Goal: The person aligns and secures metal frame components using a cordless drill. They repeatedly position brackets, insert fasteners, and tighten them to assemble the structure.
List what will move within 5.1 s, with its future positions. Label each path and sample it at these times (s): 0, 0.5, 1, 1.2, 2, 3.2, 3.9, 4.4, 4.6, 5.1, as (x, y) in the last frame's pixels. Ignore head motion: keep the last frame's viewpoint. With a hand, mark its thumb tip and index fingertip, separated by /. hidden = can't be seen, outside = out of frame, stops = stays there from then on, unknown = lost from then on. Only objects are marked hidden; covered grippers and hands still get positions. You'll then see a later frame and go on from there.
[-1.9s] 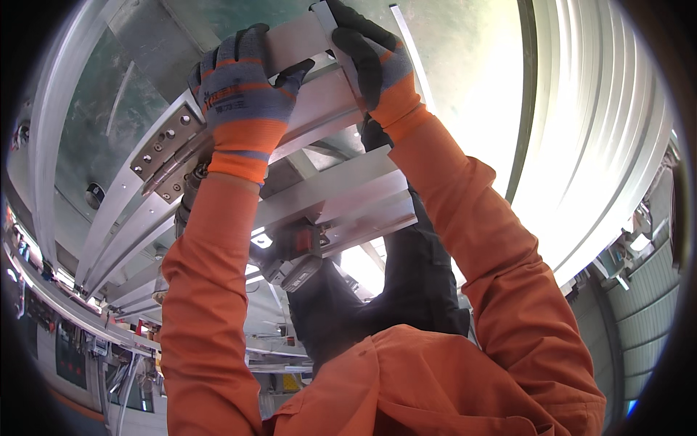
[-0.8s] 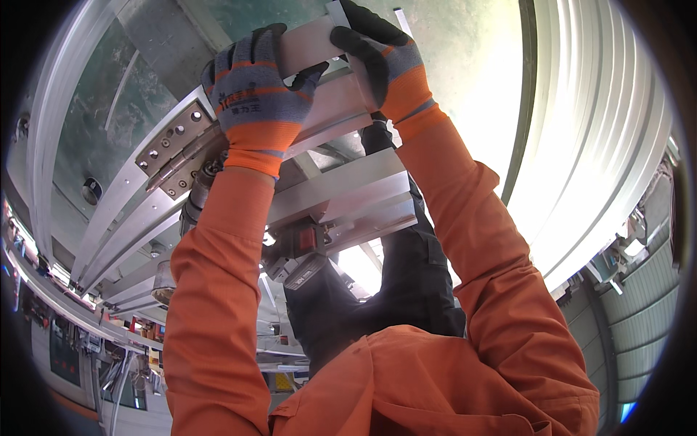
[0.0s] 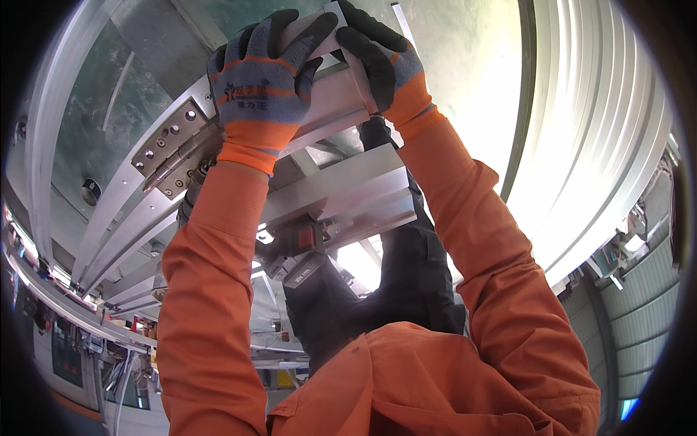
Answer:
left hand: (308, 60)/(327, 24) (310, 59)/(332, 20) (301, 62)/(324, 23) (312, 63)/(330, 26) (308, 63)/(329, 23) (313, 62)/(331, 26) (310, 64)/(329, 26) (309, 63)/(328, 27) (310, 62)/(326, 24) (314, 57)/(308, 12)
right hand: (341, 42)/(338, 13) (345, 61)/(340, 35) (344, 47)/(335, 29) (346, 57)/(338, 33) (333, 48)/(335, 12) (345, 57)/(336, 31) (349, 51)/(338, 28) (350, 52)/(339, 26) (354, 47)/(344, 14) (351, 53)/(338, 29)

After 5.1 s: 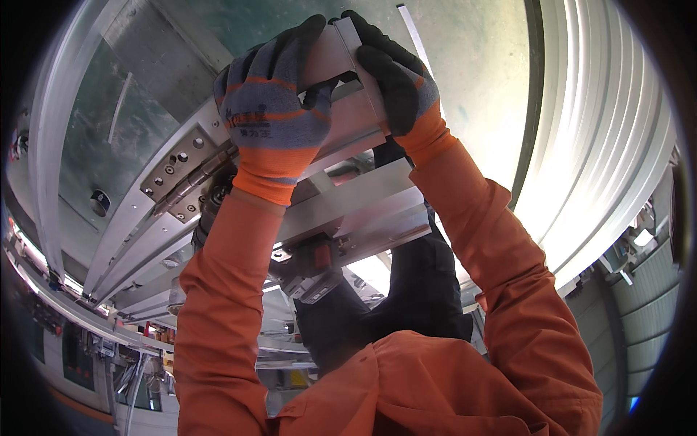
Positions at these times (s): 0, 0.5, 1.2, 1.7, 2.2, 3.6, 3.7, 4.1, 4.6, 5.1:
left hand: (323, 74)/(314, 27) (323, 80)/(308, 26) (312, 95)/(301, 51) (310, 89)/(297, 52) (307, 82)/(291, 56) (350, 119)/(319, 37) (349, 142)/(308, 62) (347, 137)/(310, 60) (355, 141)/(314, 65) (353, 141)/(307, 67)
right hand: (362, 68)/(347, 42) (364, 70)/(355, 47) (369, 82)/(363, 64) (360, 66)/(351, 26) (355, 59)/(341, 26) (369, 60)/(358, 30) (359, 51)/(342, 29) (354, 58)/(341, 33) (356, 71)/(349, 23) (362, 62)/(348, 19)

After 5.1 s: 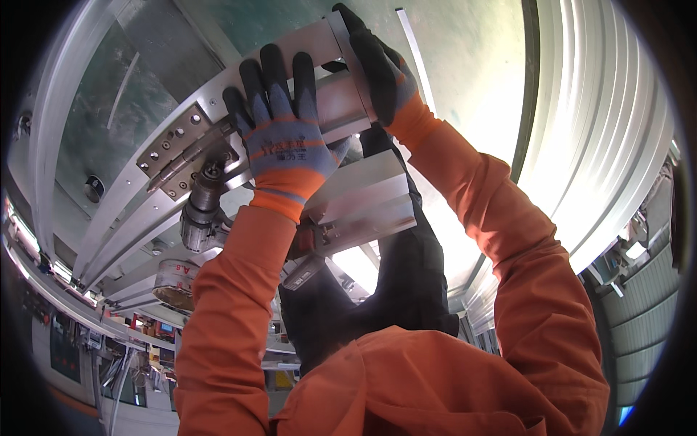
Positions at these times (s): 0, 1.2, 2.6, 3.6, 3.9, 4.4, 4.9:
short aluminium bar: (354, 65) outside hidden outside outside (326, 4) (323, 30)
small flat metal plate: hidden hidden hidden outside outside outside (286, 38)
left hand: (341, 129)/(302, 55) (350, 132)/(315, 56) (352, 136)/(319, 63) (374, 162)/(336, 127) (351, 174)/(316, 151) (330, 124)/(291, 54) (313, 83)/(280, 20)
right hand: (352, 52)/(343, 13) (308, 3)/outside (254, 49)/(258, 27) outside outside outside (301, 32)/(277, 17)

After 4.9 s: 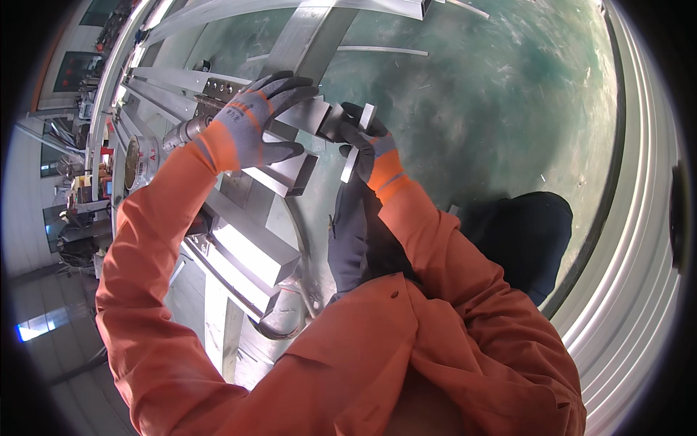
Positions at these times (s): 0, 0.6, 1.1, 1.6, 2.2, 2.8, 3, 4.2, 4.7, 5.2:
short aluminium bar: (357, 143) (366, 137) (370, 146) (336, 150) (336, 146) (333, 148) (332, 149) (329, 149) (330, 151) (344, 153)
left hand: (294, 147)/(313, 91) (312, 136)/(331, 100) (322, 140)/(338, 96) (320, 137)/(333, 91) (327, 138)/(343, 97) (323, 137)/(340, 97) (317, 134)/(336, 97) (276, 145)/(289, 98) (273, 182)/(299, 118) (297, 180)/(318, 111)
right hand: (340, 127)/(344, 108) (343, 128)/(350, 103) (359, 103)/(355, 107) (331, 118)/(339, 122) (338, 111)/(345, 123) (347, 113)/(346, 114) (346, 115)/(346, 115) (344, 111)/(341, 115) (346, 108)/(341, 126) (352, 114)/(352, 122)

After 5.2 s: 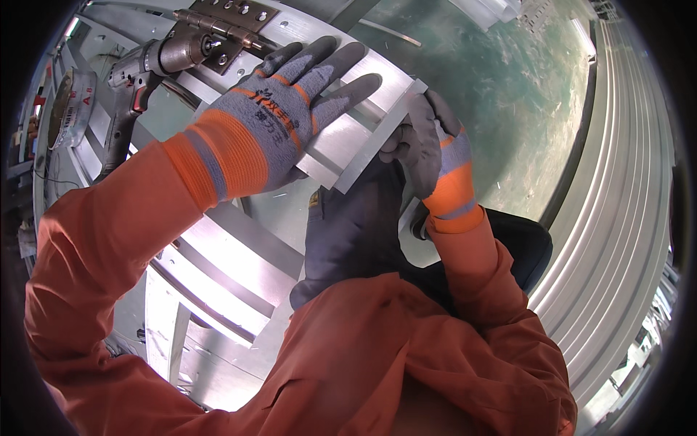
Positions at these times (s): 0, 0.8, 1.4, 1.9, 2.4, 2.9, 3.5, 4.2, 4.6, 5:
short aluminium bar: (379, 136) (374, 141) (367, 140) (367, 140) (374, 145) (369, 147) (372, 150) (375, 159) (380, 155) (378, 151)
left hand: (290, 157)/(364, 75) (281, 155)/(368, 79) (274, 156)/(359, 80) (281, 158)/(359, 83) (292, 147)/(362, 82) (293, 159)/(364, 79) (295, 149)/(362, 81) (316, 133)/(361, 90) (314, 140)/(357, 98) (322, 127)/(361, 86)
right hand: (411, 96)/(394, 103) (410, 101)/(390, 98) (400, 101)/(388, 125) (402, 97)/(389, 125) (393, 101)/(381, 110) (387, 113)/(379, 111) (394, 116)/(384, 117) (387, 137)/(387, 123) (383, 142)/(384, 118) (370, 154)/(368, 135)

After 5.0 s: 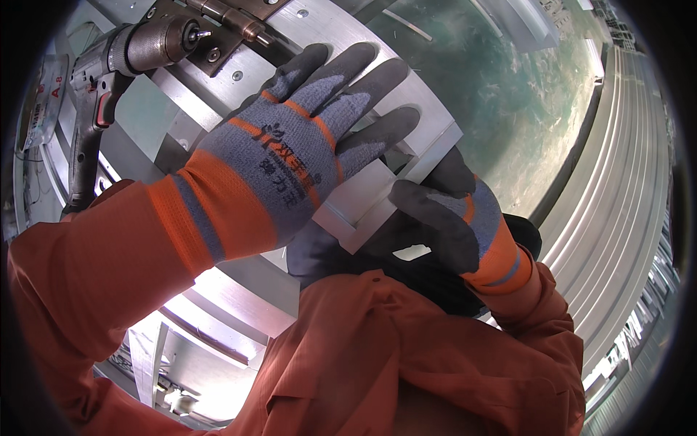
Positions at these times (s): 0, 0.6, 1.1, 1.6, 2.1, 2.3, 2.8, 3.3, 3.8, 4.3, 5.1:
short aluminium bar: (403, 186) (401, 184) (391, 169) (392, 172) (392, 172) (393, 174) (390, 171) (396, 175) (395, 171) (390, 170) (398, 179)
left hand: (341, 146)/(395, 106) (327, 161)/(394, 110) (321, 148)/(394, 69) (368, 102)/(408, 50) (372, 101)/(408, 48) (374, 101)/(410, 48) (346, 95)/(397, 40) (355, 96)/(403, 43) (362, 101)/(409, 48) (361, 104)/(409, 56) (365, 109)/(405, 53)
right hand: (397, 194)/(391, 162) (383, 194)/(395, 156) (383, 172)/(382, 133) (385, 168)/(381, 133) (384, 169)/(383, 136) (381, 169)/(380, 136) (379, 165)/(380, 143) (387, 166)/(378, 139) (384, 166)/(380, 135) (378, 166)/(380, 127) (372, 177)/(371, 140)

